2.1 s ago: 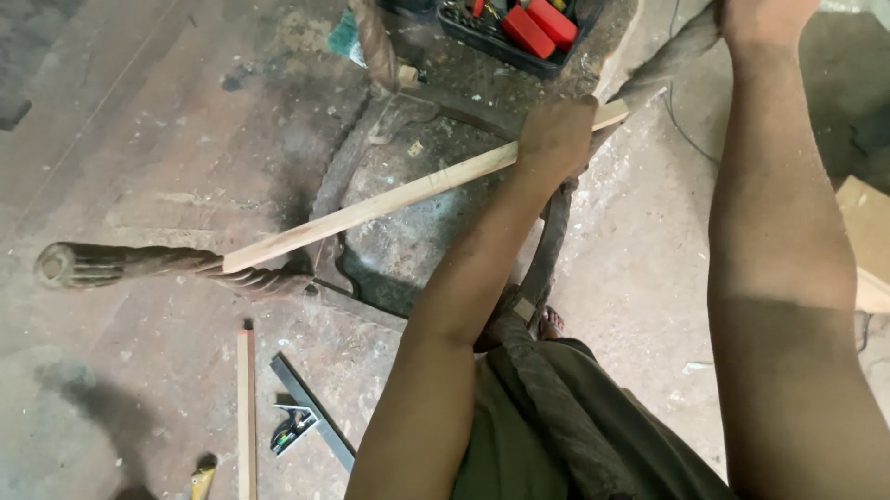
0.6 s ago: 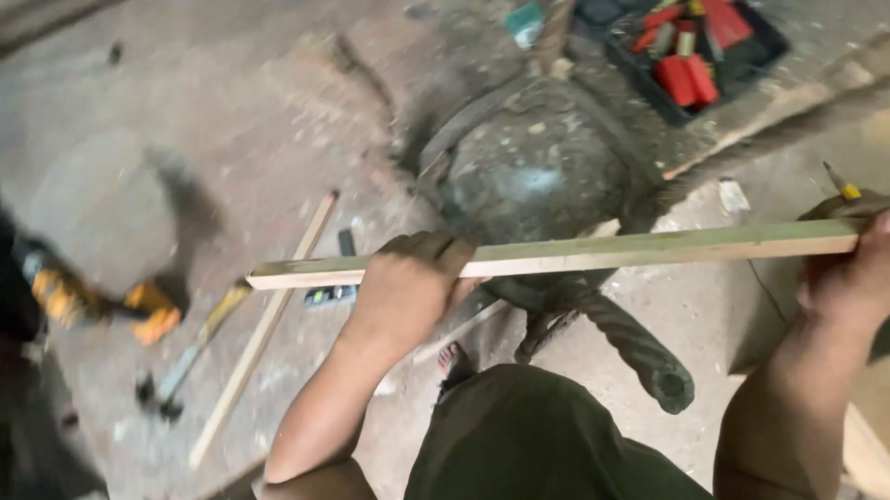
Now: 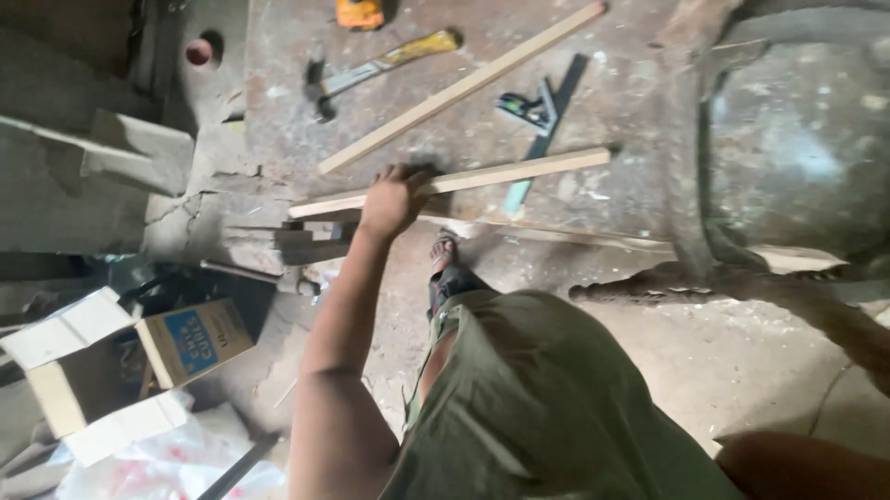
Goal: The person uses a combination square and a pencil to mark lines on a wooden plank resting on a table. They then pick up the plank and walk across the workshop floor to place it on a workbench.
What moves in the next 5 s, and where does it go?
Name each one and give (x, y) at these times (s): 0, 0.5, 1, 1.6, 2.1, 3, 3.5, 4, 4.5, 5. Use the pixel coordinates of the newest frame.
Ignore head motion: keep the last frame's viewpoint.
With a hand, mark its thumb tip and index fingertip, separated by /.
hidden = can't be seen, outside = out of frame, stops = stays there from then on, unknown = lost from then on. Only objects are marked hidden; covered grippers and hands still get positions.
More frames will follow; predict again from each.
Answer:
light wooden plank: (452, 182) (474, 206) (496, 210) stops
metal combination square: (542, 119) (542, 119) (456, 192) (467, 177) (470, 181) (469, 178) (469, 179) (469, 175) (475, 176) (484, 176)
yellow pencil: hidden hidden (604, 122) (515, 226) (508, 228) (493, 231) (490, 230) (489, 223) (528, 260) (537, 277)
left hand: (433, 197)/(434, 172) (421, 202)/(437, 178) (458, 206)/(452, 161) (453, 188)/(457, 168) (452, 188)/(461, 171) (453, 192)/(461, 172) (454, 193)/(461, 172) (454, 191)/(461, 170) (456, 189)/(462, 170) (466, 189)/(472, 171)

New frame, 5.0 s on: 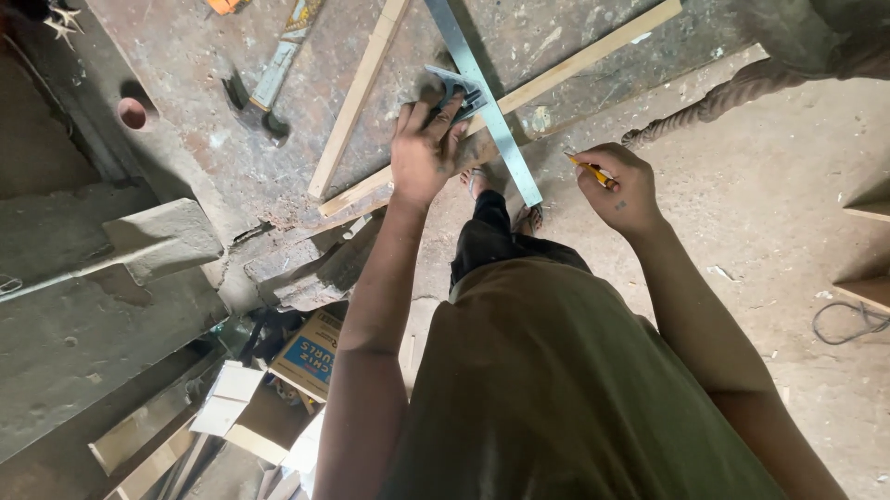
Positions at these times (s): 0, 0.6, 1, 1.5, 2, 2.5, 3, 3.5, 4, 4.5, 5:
light wooden plank: (506, 104) (506, 104) (506, 104) (506, 104) (506, 104) (506, 104) (493, 116) (485, 108) (485, 91) (476, 102) (535, 207)
light wooden plank: (373, 62) (373, 62) (373, 62) (373, 62) (373, 62) (373, 62) outside outside (467, 36) (464, 74) (571, 206)
metal combination square: (476, 94) (475, 94) (476, 95) (476, 96) (468, 93) outside outside stops
yellow pencil: (595, 172) (580, 159) (533, 143) (533, 141) (595, 156) (553, 140) (522, 90) (522, 85) (502, 28) outside outside
left hand: (464, 121)/(459, 94) (467, 120)/(461, 91) (466, 120)/(462, 92) (463, 120)/(462, 94) (455, 115)/(453, 87) outside (381, 98)/(372, 68) (402, 99)/(411, 66) (454, 128)/(437, 80) (454, 135)/(438, 94) (512, 219)/(509, 174)
right hand: (582, 168)/(575, 157) (566, 154)/(561, 140) (523, 138)/(517, 122) (518, 131)/(510, 118) (579, 139)/(560, 139) (538, 132)/(535, 109) (511, 99)/(509, 89) (502, 107)/(499, 76) (550, 35)/(545, 33) (474, 48)/outside (553, 226)/(587, 196)

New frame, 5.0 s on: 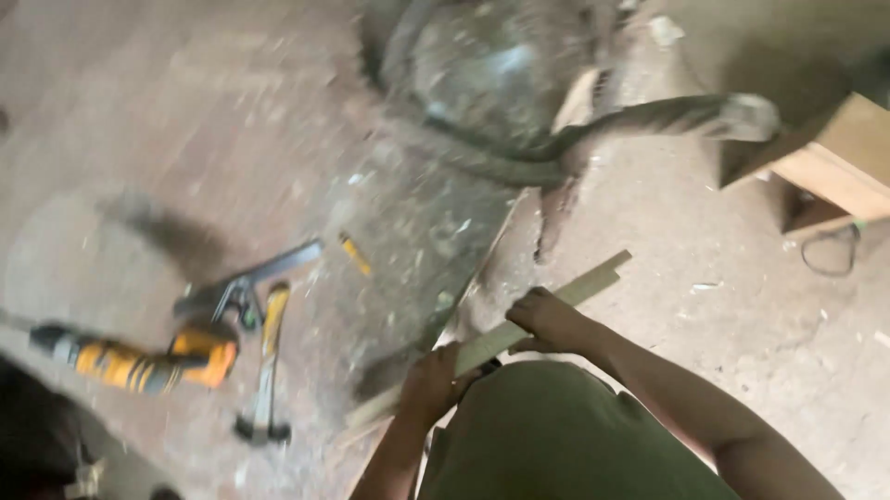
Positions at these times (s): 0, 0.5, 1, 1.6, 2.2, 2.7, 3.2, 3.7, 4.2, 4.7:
light wooden plank: (487, 353) (827, 388) outside outside outside outside outside outside outside outside
light wooden plank: (492, 337) (885, 388) outside outside outside outside outside outside outside outside
left hand: (479, 372)/(456, 344) (791, 402)/(775, 368) outside outside outside outside outside outside outside outside
right hand: (508, 356)/(514, 321) (874, 400)/(839, 393) outside outside outside outside outside outside outside outside

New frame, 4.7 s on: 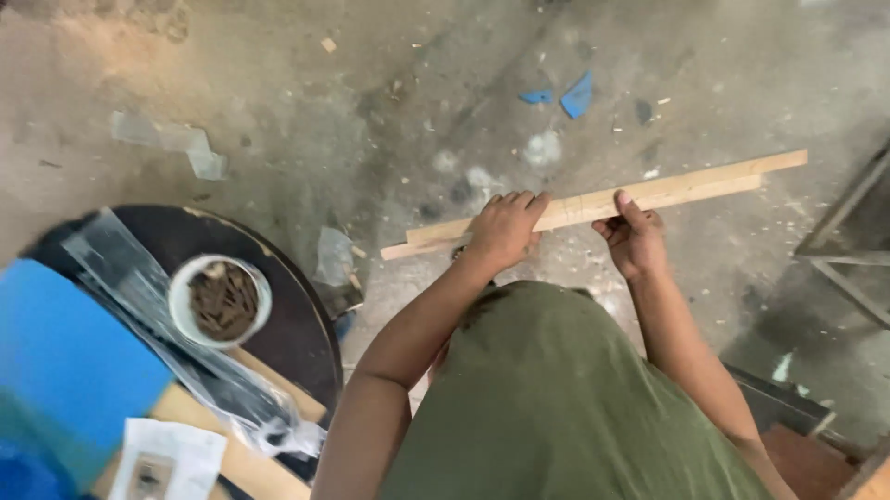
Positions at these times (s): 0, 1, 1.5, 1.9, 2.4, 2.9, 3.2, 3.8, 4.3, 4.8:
light wooden plank: (573, 218) outside outside outside outside outside outside outside outside outside
light wooden plank: (605, 199) outside outside outside outside outside outside outside outside outside
left hand: (538, 225)/(547, 197) outside outside outside outside outside outside outside outside outside
right hand: (624, 193)/(616, 201) outside outside outside outside outside outside outside outside outside

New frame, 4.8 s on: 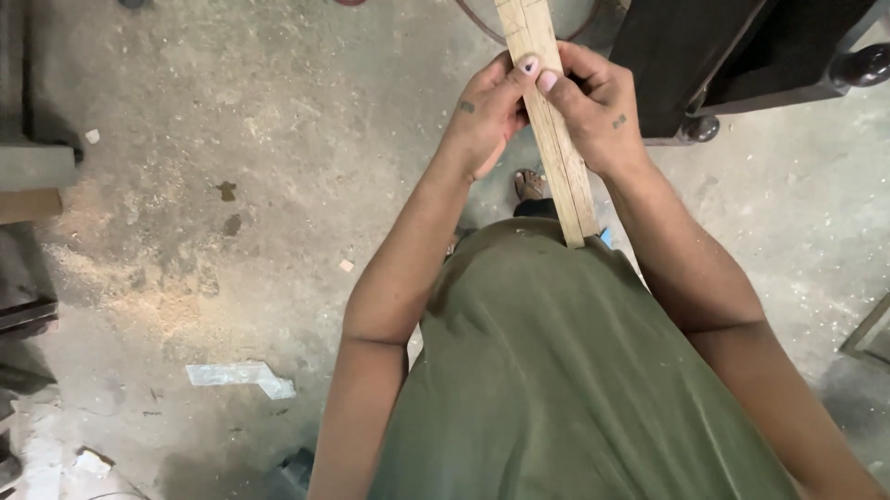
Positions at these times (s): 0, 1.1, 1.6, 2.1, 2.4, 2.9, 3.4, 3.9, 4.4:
light wooden plank: (542, 35) (493, 1) (492, 19) (488, 52) outside outside (296, 57) (214, 125) (250, 99)
light wooden plank: (519, 39) (469, 12) (471, 32) (469, 63) (468, 21) outside (289, 79) (212, 144) (247, 117)
left hand: (532, 60)/(556, 51) outside outside outside outside (495, 4)/outside (244, 31)/(263, 35) (137, 119)/(151, 112) (166, 77)/(186, 75)
right hand: (539, 70)/(526, 47) (524, 110)/(513, 93) (521, 119)/(511, 108) (499, 108)/(490, 105) (525, 106)/(514, 86) (527, 145)/(520, 121) (538, 159)/(536, 148) (481, 158)/(476, 148) (450, 149)/(452, 134)

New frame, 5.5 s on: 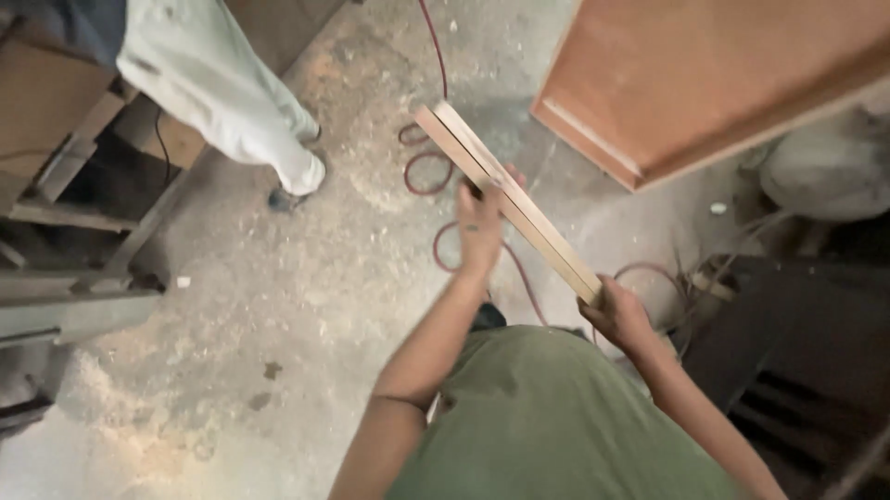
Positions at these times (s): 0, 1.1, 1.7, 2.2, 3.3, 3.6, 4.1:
light wooden plank: (520, 197) outside outside outside outside outside outside
light wooden plank: (508, 208) outside outside outside outside outside outside
left hand: (499, 174)/(486, 167) outside outside outside outside outside outside
right hand: (580, 310)/(592, 278) (572, 51)/(588, 47) outside outside outside outside outside

